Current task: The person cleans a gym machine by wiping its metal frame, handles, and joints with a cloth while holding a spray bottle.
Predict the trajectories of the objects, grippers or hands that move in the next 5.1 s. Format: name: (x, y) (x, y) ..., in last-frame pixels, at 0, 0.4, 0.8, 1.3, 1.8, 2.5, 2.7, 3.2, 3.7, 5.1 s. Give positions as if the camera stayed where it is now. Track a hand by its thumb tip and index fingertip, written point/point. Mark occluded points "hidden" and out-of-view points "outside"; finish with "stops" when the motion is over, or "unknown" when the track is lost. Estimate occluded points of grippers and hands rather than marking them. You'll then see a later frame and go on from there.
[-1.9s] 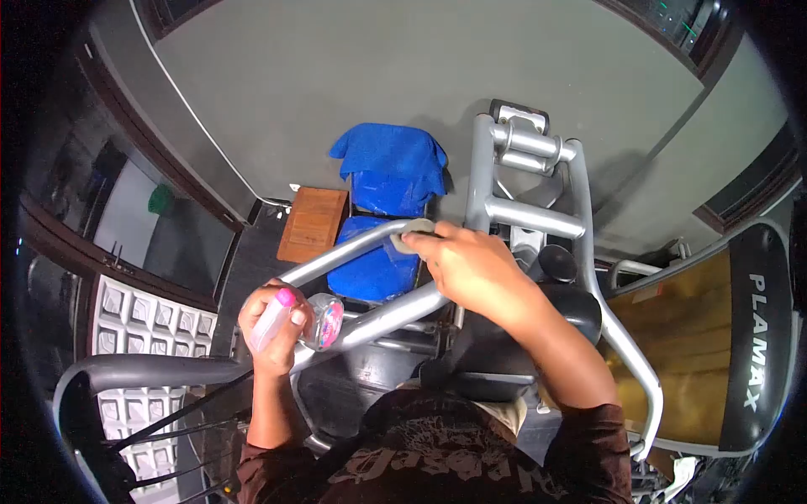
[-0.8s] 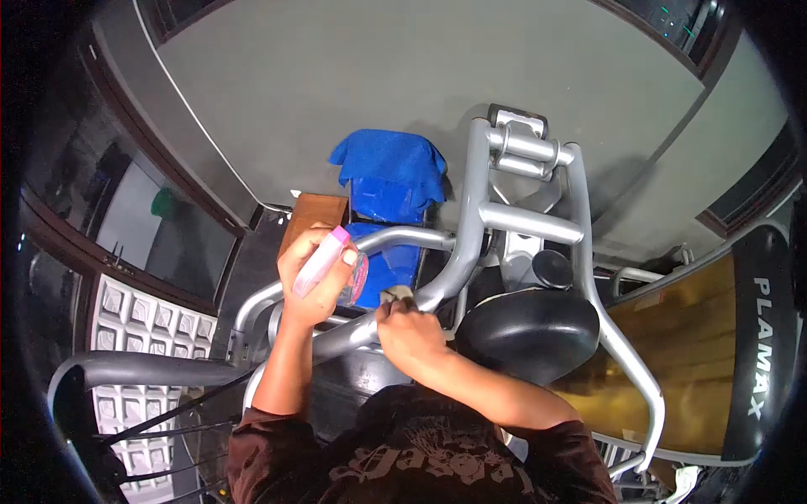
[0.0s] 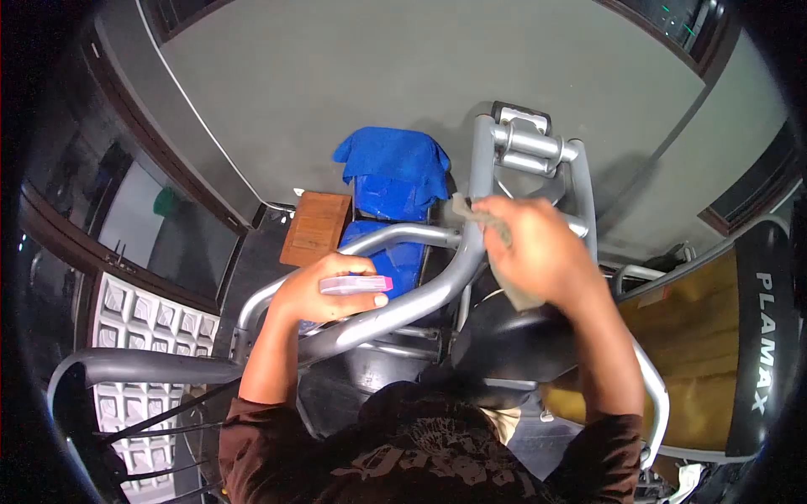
clear spray bottle with pink nozzle: (354, 285) (369, 272) (355, 236) (344, 230) (332, 284) (331, 286) (321, 284) (319, 282) (320, 282) (399, 258)
small grey-beige cloth: (497, 244) (483, 225) (429, 284) (418, 289) (412, 293) (457, 238) (417, 279) (441, 312) (448, 305) (518, 178)
left hand: (386, 303)/(372, 292) (399, 290)/(388, 282) (386, 242)/(373, 239) (375, 228)/(363, 227) (361, 276)/(346, 263) (359, 278)/(345, 266) (345, 271)/(333, 262) (344, 272)/(332, 262) (344, 271)/(333, 262) (431, 261)/(409, 258)
right hand: (488, 233)/(479, 207) (480, 219)/(473, 206) (451, 294)/(438, 294) (443, 298)/(428, 302) (433, 301)/(422, 304) (475, 256)/(464, 251) (438, 301)/(422, 301) (467, 295)/(445, 303) (464, 299)/(459, 296) (528, 183)/(519, 171)

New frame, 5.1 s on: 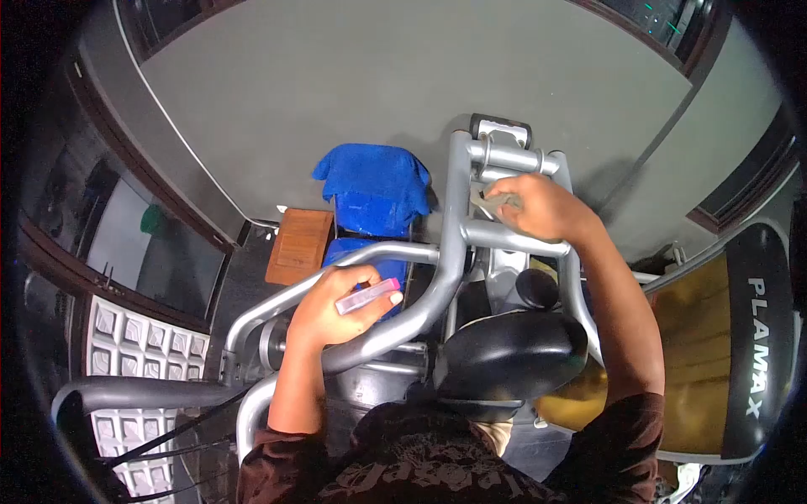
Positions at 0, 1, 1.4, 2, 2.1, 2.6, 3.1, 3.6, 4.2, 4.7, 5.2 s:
clear spray bottle with pink nozzle: (367, 297) (331, 295) (334, 293) (323, 303) (322, 303) (327, 304) (329, 301) (327, 305) (331, 304) (342, 299) (340, 295)
small grey-beige cloth: (492, 204) (432, 268) (418, 285) (415, 288) (425, 245) (430, 239) (442, 270) hidden hidden (442, 310) (442, 208)
left hand: (399, 299)/(377, 296) (354, 282)/(342, 282) (356, 280)/(345, 279) (345, 290)/(335, 286) (344, 292)/(334, 288) (350, 291)/(340, 286) (352, 288)/(341, 281) (351, 292)/(342, 286) (356, 292)/(345, 287) (367, 287)/(357, 282) (365, 283)/(352, 278)
right hand: (502, 209)/(493, 196) (457, 269)/(440, 266) (447, 289)/(428, 294) (435, 294)/(423, 296) (441, 249)/(434, 252) (450, 244)/(436, 245) (465, 269)/(448, 269) (481, 281)/(478, 278) (485, 267)/(481, 264) (453, 310)/(447, 308) (466, 214)/(449, 210)

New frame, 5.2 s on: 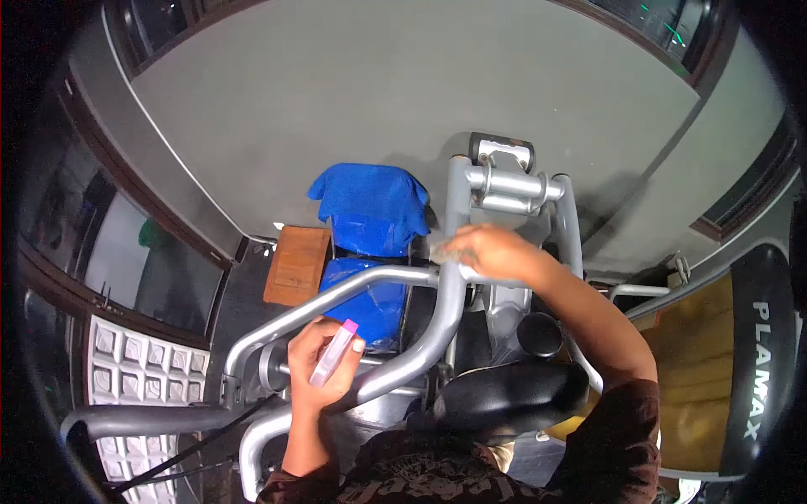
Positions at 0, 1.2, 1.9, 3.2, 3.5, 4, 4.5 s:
clear spray bottle with pink nozzle: (333, 354) (352, 333) (347, 332) (384, 319) (394, 284) (404, 249) (372, 245)
small grey-beige cloth: (440, 248) (443, 194) (442, 197) (471, 248) (502, 284) (469, 182) (444, 220)
left hand: (358, 341)/(344, 336) (379, 322)/(364, 314) (374, 322)/(359, 317) (410, 312)/(399, 311) (418, 277)/(404, 280) (424, 244)/(415, 248) (394, 241)/(385, 243)
right hand: (465, 254)/(447, 250) (465, 201)/(451, 193) (463, 199)/(453, 197) (482, 271)/(460, 257) (506, 290)/(492, 282) (480, 194)/(474, 180) (460, 226)/(448, 223)

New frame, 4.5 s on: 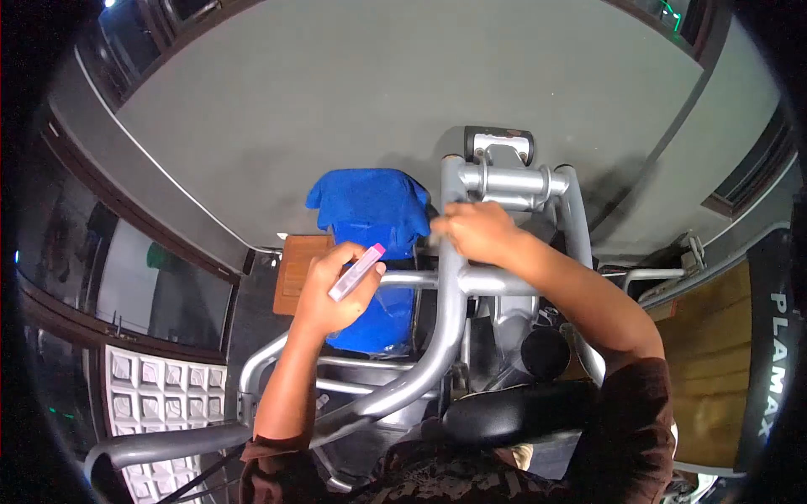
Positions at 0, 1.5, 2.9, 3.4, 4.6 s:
clear spray bottle with pink nozzle: (356, 273) (331, 265) (334, 275) (326, 280) (321, 318)
small grey-beige cloth: (438, 232) hidden (458, 237) (472, 229) (508, 301)
left hand: (379, 267)/(370, 270) (352, 261)/(342, 265) (353, 274)/(344, 275) (349, 279)/(341, 280) (350, 311)/(340, 311)
right hand: (455, 237)/(443, 234) (423, 312)/(423, 308) (474, 245)/(459, 233) (478, 244)/(475, 240) (528, 299)/(504, 299)

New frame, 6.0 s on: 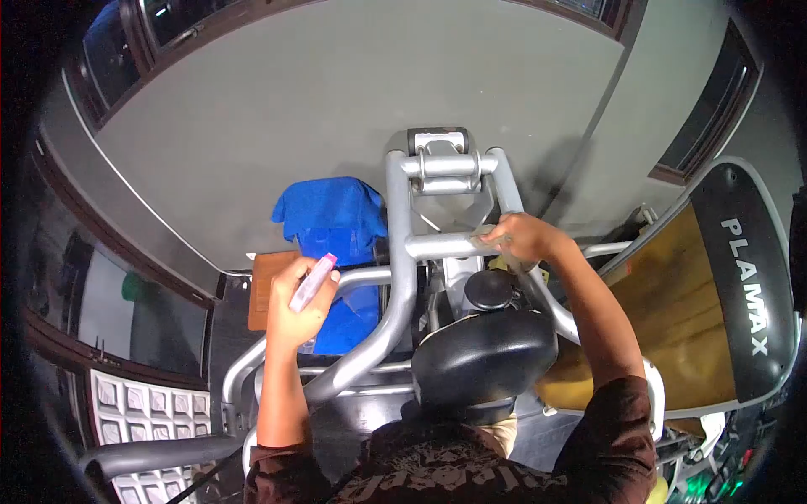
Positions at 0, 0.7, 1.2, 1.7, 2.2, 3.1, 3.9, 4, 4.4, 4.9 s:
clear spray bottle with pink nozzle: (313, 283) (305, 283) (300, 284) (310, 288) (323, 294) (316, 298) (316, 303) (318, 303) stops
small grey-beige cloth: (492, 239) (467, 251) (487, 235) (483, 241) (443, 239) (485, 250) (493, 248) (524, 247) (476, 242) (526, 239)
left hand: (332, 273)/(326, 276) (332, 273)/(325, 279) (326, 273)/(319, 279) (337, 279)/(330, 280) (352, 285)/(345, 287) (344, 290)/(335, 290) (343, 295)/(335, 297) stops
right hand: (497, 251)/(479, 241) (432, 234)/(431, 231) (473, 224)/(484, 221) (466, 230)/(468, 224) (439, 239)/(434, 231) (462, 235)/(466, 229) (474, 234)/(476, 229) (500, 229)/(506, 227) (438, 230)/(440, 229) (501, 227)/(510, 225)

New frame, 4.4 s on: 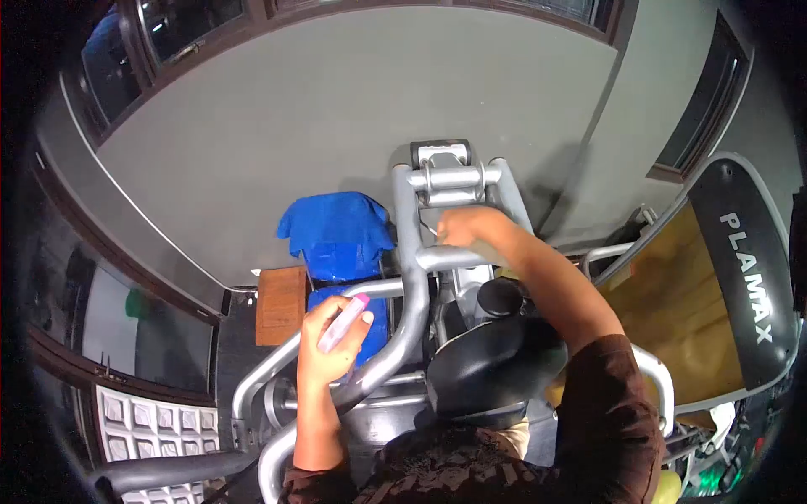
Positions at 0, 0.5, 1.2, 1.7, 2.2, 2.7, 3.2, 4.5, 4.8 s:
small grey-beige cloth: (484, 252) (532, 246) (482, 246) (526, 265) (528, 267) (530, 275) (509, 263) (500, 246) (518, 255)
left hand: (370, 317)/(362, 318) (367, 311)/(357, 314) (364, 312)/(355, 314) (355, 312)/(346, 315) (377, 309)/(368, 313) (374, 313)/(365, 314) (367, 319)/(361, 321) (377, 307)/(370, 308) (366, 310)/(359, 310)
right hand: (447, 241)/(449, 240) (507, 235)/(516, 234) (490, 252)/(489, 244) (527, 267)/(532, 263) (533, 263)/(528, 257) (529, 268)/(531, 268) (513, 273)/(513, 268) (515, 263)/(500, 250) (518, 272)/(511, 264)

